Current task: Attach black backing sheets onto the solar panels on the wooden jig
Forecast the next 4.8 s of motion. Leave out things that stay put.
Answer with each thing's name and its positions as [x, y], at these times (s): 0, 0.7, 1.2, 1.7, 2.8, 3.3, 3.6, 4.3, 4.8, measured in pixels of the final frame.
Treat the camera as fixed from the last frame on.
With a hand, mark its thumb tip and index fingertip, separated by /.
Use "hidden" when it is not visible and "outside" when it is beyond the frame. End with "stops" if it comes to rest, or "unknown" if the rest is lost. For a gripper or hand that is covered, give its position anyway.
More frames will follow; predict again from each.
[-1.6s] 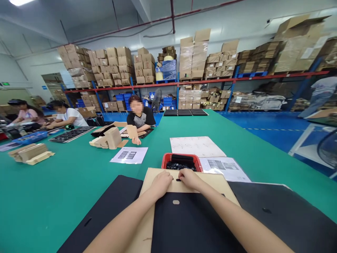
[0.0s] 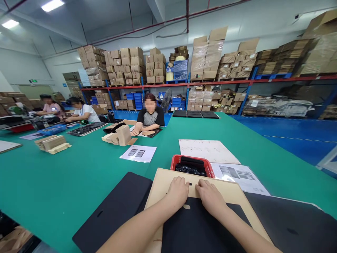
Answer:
black backing sheet: [204, 231] [204, 231] [204, 231] [204, 231] [204, 231] [204, 234] [211, 243] stops
small black oval sticker: hidden hidden hidden [197, 186] [199, 221] [206, 204] [202, 211] [188, 215] [189, 214]
left hand: [186, 190]/[187, 185] [190, 202]/[188, 185] [190, 210]/[189, 186] [173, 194]/[183, 187] [194, 216]/[197, 230] [181, 215]/[194, 209] [175, 229]/[192, 223] [172, 227]/[188, 223] [172, 227]/[187, 224]
right hand: [202, 190]/[198, 192] [202, 190]/[198, 192] [201, 189]/[197, 193] [203, 186]/[201, 188] [198, 214]/[202, 224] [211, 206]/[212, 213] [205, 209]/[208, 216] [191, 211]/[194, 220] [191, 209]/[195, 218]

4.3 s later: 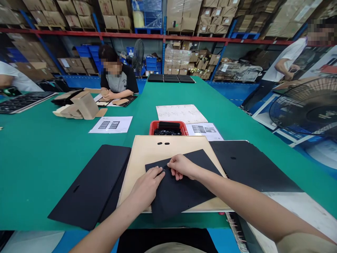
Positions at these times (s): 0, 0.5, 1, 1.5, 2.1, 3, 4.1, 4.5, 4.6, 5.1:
black backing sheet: [182, 183] [182, 182] [182, 181] [183, 181] [183, 181] [186, 180] [186, 179] [185, 178] [183, 171] [186, 168]
small black oval sticker: [165, 168] [166, 167] [166, 167] [165, 166] [166, 166] [172, 162] [167, 167] [166, 167] [166, 157] [167, 157]
left hand: [152, 180]/[165, 173] [152, 180]/[165, 174] [153, 180]/[165, 174] [152, 178]/[165, 171] [153, 177]/[165, 167] [150, 170]/[169, 167] [150, 174]/[166, 168] [152, 175]/[165, 167] [159, 174]/[166, 163] [161, 198]/[166, 160]
right hand: [168, 165]/[170, 170] [168, 163]/[171, 169] [167, 165]/[170, 170] [168, 165]/[171, 170] [168, 164]/[170, 170] [177, 160]/[173, 160] [181, 169]/[169, 165] [177, 170]/[168, 163] [180, 163]/[171, 158] [195, 211]/[193, 183]

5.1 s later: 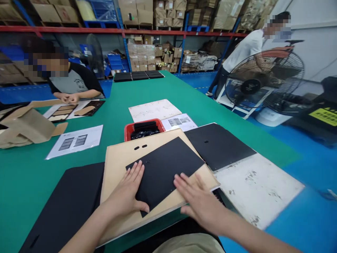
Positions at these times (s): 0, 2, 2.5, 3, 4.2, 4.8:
black backing sheet: [162, 171] [215, 149] hidden hidden hidden hidden
right hand: [181, 208]/[174, 181] [233, 151]/[236, 144] unknown

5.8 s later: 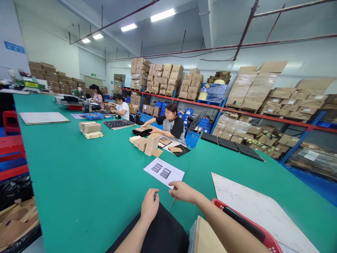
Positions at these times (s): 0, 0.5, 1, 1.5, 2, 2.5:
stack of wired solar panels: [142, 131] [142, 131] [142, 131] [142, 131] [142, 131] [171, 161]
left hand: [156, 194]/[160, 191] [156, 195]/[160, 192] [155, 183]/[156, 180] [163, 158]/[163, 159] [155, 138]/[163, 143] [168, 156]/[166, 153]
right hand: [170, 191]/[168, 185] [168, 183]/[165, 179] [168, 170]/[167, 171] [185, 156]/[180, 161] [196, 149]/[185, 150] [195, 152]/[183, 151]

